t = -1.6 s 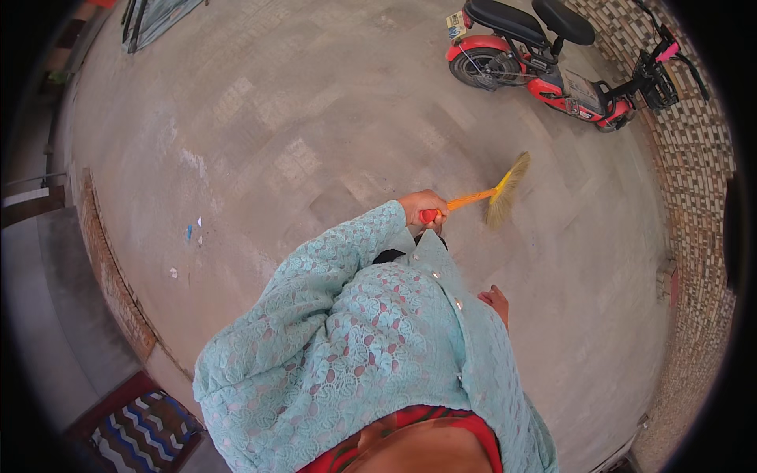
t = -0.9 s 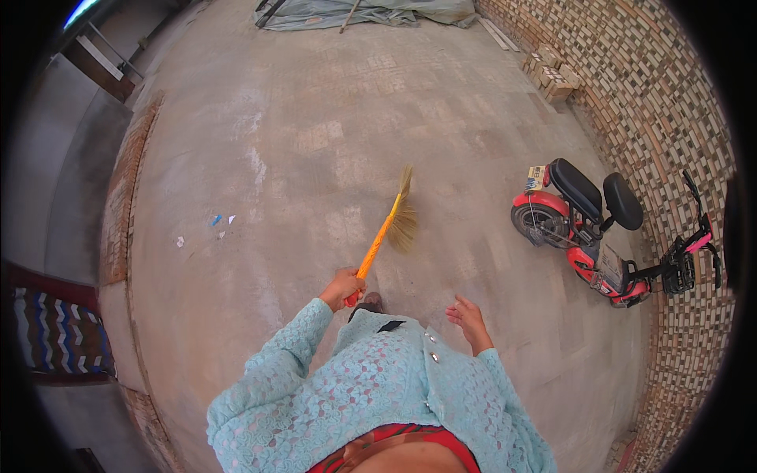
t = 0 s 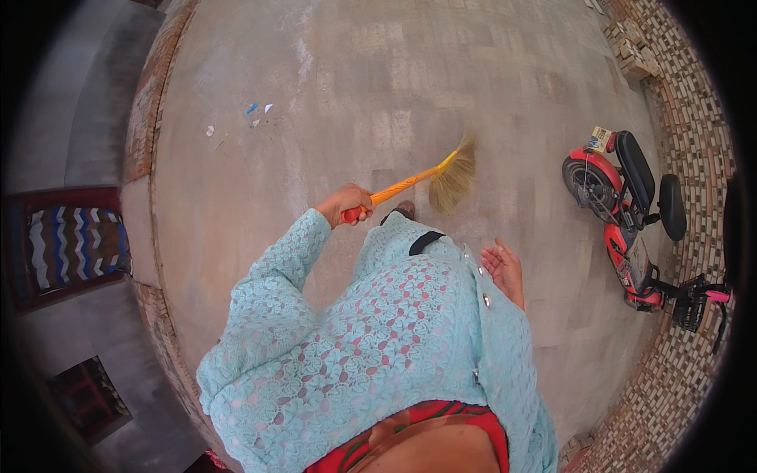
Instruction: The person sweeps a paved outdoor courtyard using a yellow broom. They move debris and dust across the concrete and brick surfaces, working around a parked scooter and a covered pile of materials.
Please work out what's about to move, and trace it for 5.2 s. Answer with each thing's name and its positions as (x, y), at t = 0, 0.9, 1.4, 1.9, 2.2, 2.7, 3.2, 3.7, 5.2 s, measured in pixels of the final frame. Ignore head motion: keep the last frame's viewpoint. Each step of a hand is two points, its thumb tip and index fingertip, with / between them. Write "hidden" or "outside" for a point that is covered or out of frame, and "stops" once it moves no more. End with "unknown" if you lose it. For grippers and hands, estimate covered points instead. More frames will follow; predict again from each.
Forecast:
yellow broom with orange handle: (414, 180) (416, 199) (374, 113) (412, 90) (439, 111) (446, 46) (533, 81) (519, 31) (626, 45)
left hand: (372, 207)/(376, 201) (363, 217)/(373, 211) (347, 157)/(352, 149) (375, 139)/(381, 128) (394, 149)/(396, 139) (428, 97)/(418, 83) (506, 102)/(507, 103) (528, 13)/(532, 28) (506, 6)/(503, 10)
right hand: (501, 248)/(497, 239) (493, 237)/(488, 229) (501, 163)/(495, 158) (513, 235)/(509, 231) (537, 164)/(531, 161) (553, 175)/(545, 171) (528, 113)/(519, 127) (527, 39)/(526, 40) (634, 60)/(632, 60)

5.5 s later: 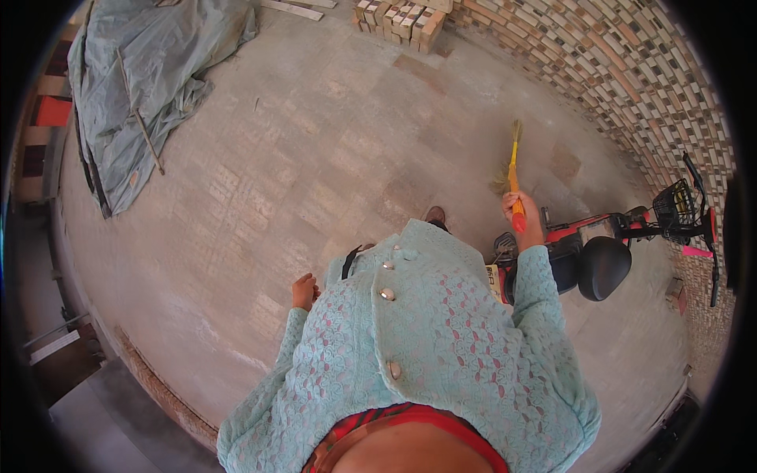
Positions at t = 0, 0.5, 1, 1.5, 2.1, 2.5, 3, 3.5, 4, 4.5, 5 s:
yellow broom with orange handle: (513, 180) (459, 140) (442, 94) (502, 57) (487, 50) (469, 39) (443, 50) (413, 74) (387, 43) (363, 77) (296, 69)
left hand: (314, 279)/(313, 273) (353, 261)/(350, 248) (375, 212)/(369, 198) (366, 195)/(361, 181) (386, 199)/(378, 194) (386, 195)/(376, 188) (388, 181)/(388, 179) (387, 189)/(387, 187) (386, 181)/(386, 180) (385, 188)/(374, 185) (368, 174)/(359, 174)
right hand: (511, 193)/(511, 193) (477, 175)/(472, 161) (490, 124)/(478, 116) (516, 75)/(516, 73) (521, 78)/(516, 73) (473, 50)/(474, 50) (495, 68)/(487, 64) (436, 80)/(434, 79) (440, 39)/(425, 41) (381, 79)/(380, 81) (341, 42)/(331, 51)

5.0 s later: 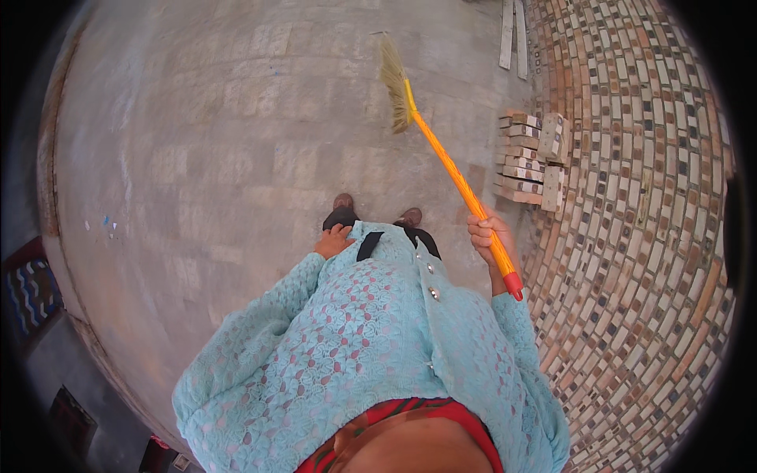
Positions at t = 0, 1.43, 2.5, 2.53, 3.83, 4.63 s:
yellow broom with orange handle: (445, 158) (530, 59) (539, 50) (540, 51) (506, 56) outside
left hand: (354, 243)/(350, 227) (394, 139)/(387, 127) (412, 129)/(410, 129) (412, 129)/(410, 129) (408, 130)/(402, 127) (406, 125)/(392, 121)
right hand: (485, 223)/(474, 199) (547, 94)/(541, 83) (579, 96)/(566, 85) (576, 96)/(564, 85) (518, 62)/(516, 63) (507, 0)/(503, 2)

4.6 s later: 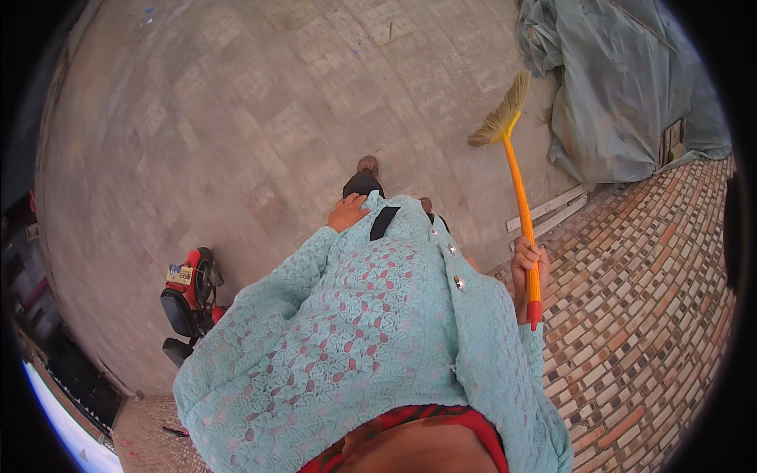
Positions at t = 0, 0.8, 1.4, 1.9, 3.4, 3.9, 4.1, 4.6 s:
yellow broom with orange handle: (517, 179) (465, 124) (486, 60) (462, 69) (399, 27) (384, 130) (395, 111) (356, 40)
left hand: (366, 213)/(365, 197) (363, 220)/(359, 206) (375, 213)/(365, 203) (381, 213)/(369, 203) (392, 213)/(381, 210) stops
right hand: (536, 246)/(533, 241) (488, 131)/(489, 131) (533, 82)/(528, 79) (491, 63)/(489, 63) (449, 44)/(435, 37) (461, 115)/(439, 117) (450, 87)/(441, 92) (417, 59)/(401, 49)

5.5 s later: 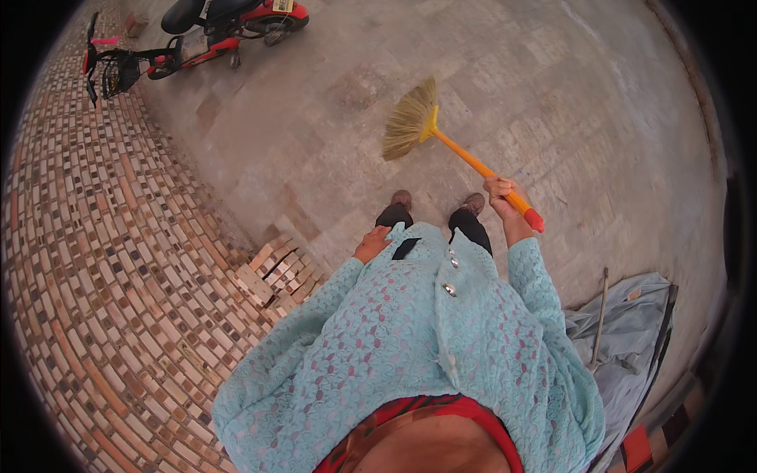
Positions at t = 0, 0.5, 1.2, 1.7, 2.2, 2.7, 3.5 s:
yellow broom with orange handle: (462, 154) (573, 197) (400, 116) (551, 150) (595, 257) (602, 218) (616, 271)
left hand: (391, 242)/(390, 228) (398, 239)/(395, 226) (384, 257)/(383, 242) (381, 239)/(380, 227) (381, 222)/(384, 213) (398, 208)/(400, 193) (468, 138)/(463, 136)
right hand: (506, 181)/(499, 178) (573, 228)/(573, 226) (430, 138)/(423, 139) (570, 183)/(564, 178) (580, 286)/(577, 288) (605, 236)/(603, 238) (622, 290)/(620, 287)

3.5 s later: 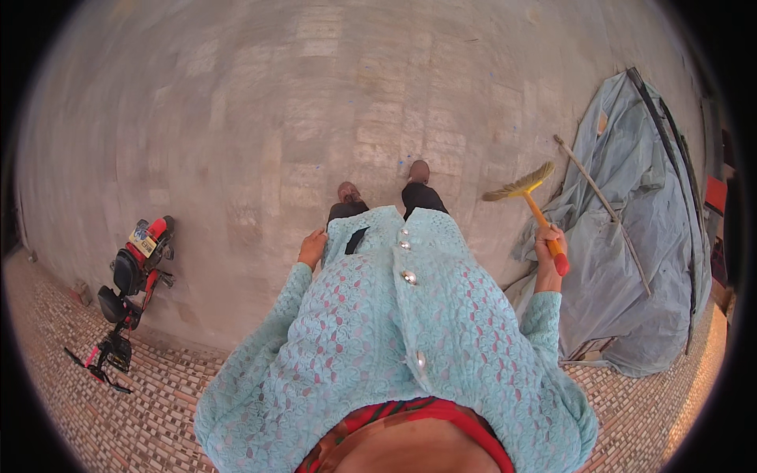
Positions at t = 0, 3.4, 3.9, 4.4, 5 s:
yellow broom with orange handle: (536, 210) (409, 101) (474, 67) (360, 48) (319, 97)
right hand: (555, 223)/(551, 221) (472, 115)/(466, 115) (515, 84)/(508, 83) (438, 75)/(432, 73) (357, 79)/(354, 83)

